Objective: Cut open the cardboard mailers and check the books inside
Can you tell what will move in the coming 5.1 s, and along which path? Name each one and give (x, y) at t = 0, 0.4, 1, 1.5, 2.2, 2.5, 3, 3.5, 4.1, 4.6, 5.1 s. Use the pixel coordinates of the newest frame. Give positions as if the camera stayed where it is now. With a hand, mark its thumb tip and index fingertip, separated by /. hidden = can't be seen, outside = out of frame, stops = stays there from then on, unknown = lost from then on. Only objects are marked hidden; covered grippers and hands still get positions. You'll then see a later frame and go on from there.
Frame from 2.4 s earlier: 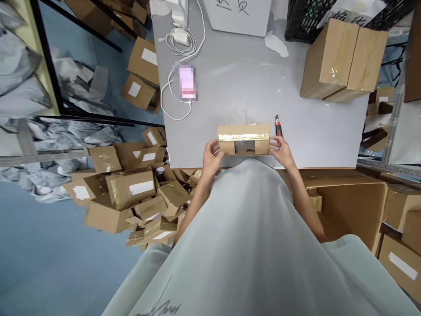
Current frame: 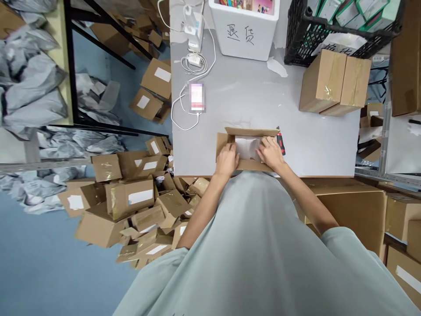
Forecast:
small yellow and green children's book: hidden hidden hidden (259, 142) (278, 147) (294, 148) (292, 153) (277, 150) (266, 148) (274, 142) (265, 140)
white foam wrapping sleeve: (247, 148) (267, 146) (260, 145) (262, 142) (242, 131) (242, 141) (253, 141) (250, 138) stops
left hand: (236, 154)/(237, 143) (250, 144)/(255, 136) (254, 147)/(259, 139) (251, 144)/(254, 142) (233, 132)/(229, 133) (223, 141)/(232, 143) (248, 136)/(249, 131) (264, 156)/(259, 149) (265, 135)/(261, 121) (264, 149)/(258, 145) (255, 145)/(251, 144)
right hand: (256, 148)/(258, 150) (280, 154)/(277, 154) (264, 144)/(261, 144) (264, 142)/(261, 144) (292, 140)/(290, 141) (308, 147)/(307, 149) (308, 152)/(306, 154) (291, 149)/(290, 149) (265, 164)/(265, 170) (270, 158)/(267, 163) (273, 156)/(268, 154)

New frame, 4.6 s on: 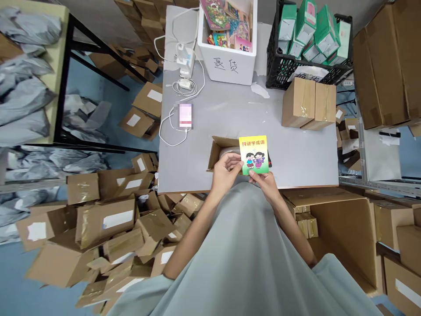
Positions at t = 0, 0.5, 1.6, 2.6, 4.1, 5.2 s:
small yellow and green children's book: (254, 155) (246, 153) (241, 149) (239, 150) (237, 152) (236, 151)
left hand: (244, 162)/(240, 158) (236, 159)/(233, 158) (227, 156)/(229, 158) (222, 155)/(226, 154) (224, 161)/(226, 161) (225, 161)/(226, 159)
right hand: (249, 170)/(249, 176) (254, 169)/(251, 167) (256, 162)/(255, 164) stops

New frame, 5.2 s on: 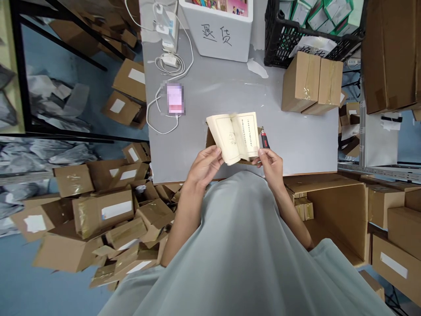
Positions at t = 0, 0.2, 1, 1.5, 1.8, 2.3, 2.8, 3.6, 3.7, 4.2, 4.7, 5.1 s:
small yellow and green children's book: (234, 138) (233, 138) (241, 138) (241, 137) (242, 137) (250, 136) (254, 142) (237, 132) (235, 133) (232, 141) (237, 152) (219, 2)
left hand: (221, 149)/(222, 147) (221, 148)/(223, 148) (231, 148)/(233, 147) (231, 150)/(225, 142) (231, 149)/(222, 140) (251, 156)/(239, 135) (242, 144)/(237, 140) (221, 130)/(226, 132) (218, 131)/(224, 134) (217, 136)/(218, 129) (225, 149)/(226, 145) outside
right hand: (259, 150)/(254, 155) (258, 151)/(254, 151) (251, 152)/(248, 153) (252, 151)/(245, 150) (250, 152)/(245, 146) (245, 148)/(246, 145) (260, 146)/(259, 145) (246, 128)/(244, 125) (242, 133)/(239, 132) (241, 140)/(239, 135) (240, 153)/(243, 145) (260, 25)/(264, 11)

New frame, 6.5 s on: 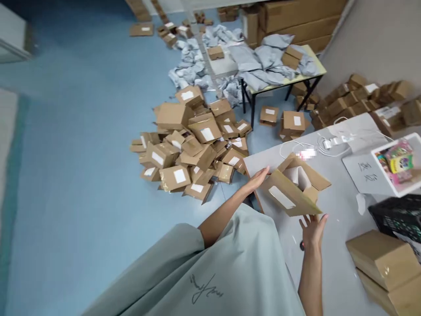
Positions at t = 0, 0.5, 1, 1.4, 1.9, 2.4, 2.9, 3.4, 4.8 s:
small brown cardboard mailer box: (295, 186) (233, 143) (221, 156) (227, 140) (161, 118) (115, 121) hidden hidden hidden
left hand: (270, 165)/(273, 171) (202, 150)/(212, 152) (194, 160)/(203, 164) (194, 148)/(202, 152) (126, 148)/(143, 148) (179, 161)/(183, 165) (268, 169)/(266, 169) (300, 209)/(292, 203) (349, 279)/(339, 267)
right hand: (328, 214)/(312, 203) (265, 151)/(259, 154) (244, 163)/(241, 168) (246, 153)/(245, 154) (194, 111)/(192, 116) (209, 149)/(208, 155) (281, 187)/(275, 186) (319, 255)/(310, 244) (372, 281)/(387, 299)

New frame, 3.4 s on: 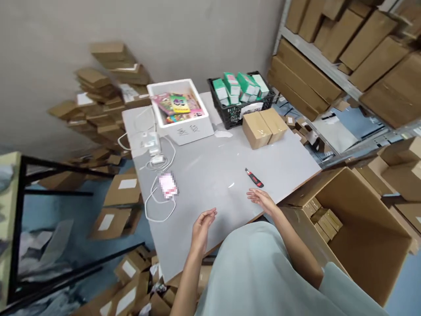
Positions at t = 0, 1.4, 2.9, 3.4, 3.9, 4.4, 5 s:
taped brown cardboard mailer box with white label: (274, 125) (273, 125) (226, 203) stops
left hand: (214, 213)/(213, 214) (264, 167)/(260, 170) (207, 203)/(205, 202) (208, 206)/(206, 204) (207, 206)/(206, 204) (206, 206)/(205, 205) (198, 212)/(210, 212)
right hand: (252, 189)/(249, 191) (271, 138)/(278, 130) (233, 185)/(235, 174) (234, 186)/(237, 180) (236, 185)/(236, 180) (235, 185)/(234, 180) (239, 181)/(238, 184)

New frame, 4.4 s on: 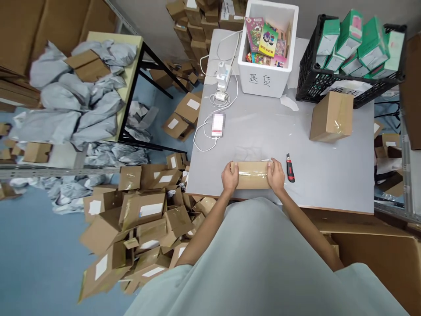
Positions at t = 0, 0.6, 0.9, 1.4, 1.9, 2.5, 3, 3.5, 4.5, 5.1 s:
taped brown cardboard mailer box with white label: (253, 175) (253, 176) (258, 171) (256, 177) (258, 168) (257, 166) (259, 168) (259, 158) (258, 171) (257, 167)
left hand: (235, 164)/(234, 161) (227, 165)/(235, 170) (231, 167)/(237, 166) (231, 170)/(238, 172) (227, 172)/(237, 173) (229, 171)/(235, 170) (228, 170)/(237, 168) (235, 167)/(239, 167) (238, 171)/(236, 163) (228, 174)/(237, 173)
right hand: (270, 164)/(270, 158) (276, 163)/(272, 164) (283, 174)/(279, 171) (281, 179)/(274, 182) (288, 176)/(276, 175) (280, 179)/(278, 173) (280, 180)/(278, 173) (276, 173)/(277, 165) (278, 176)/(276, 169) (276, 184)/(274, 177)

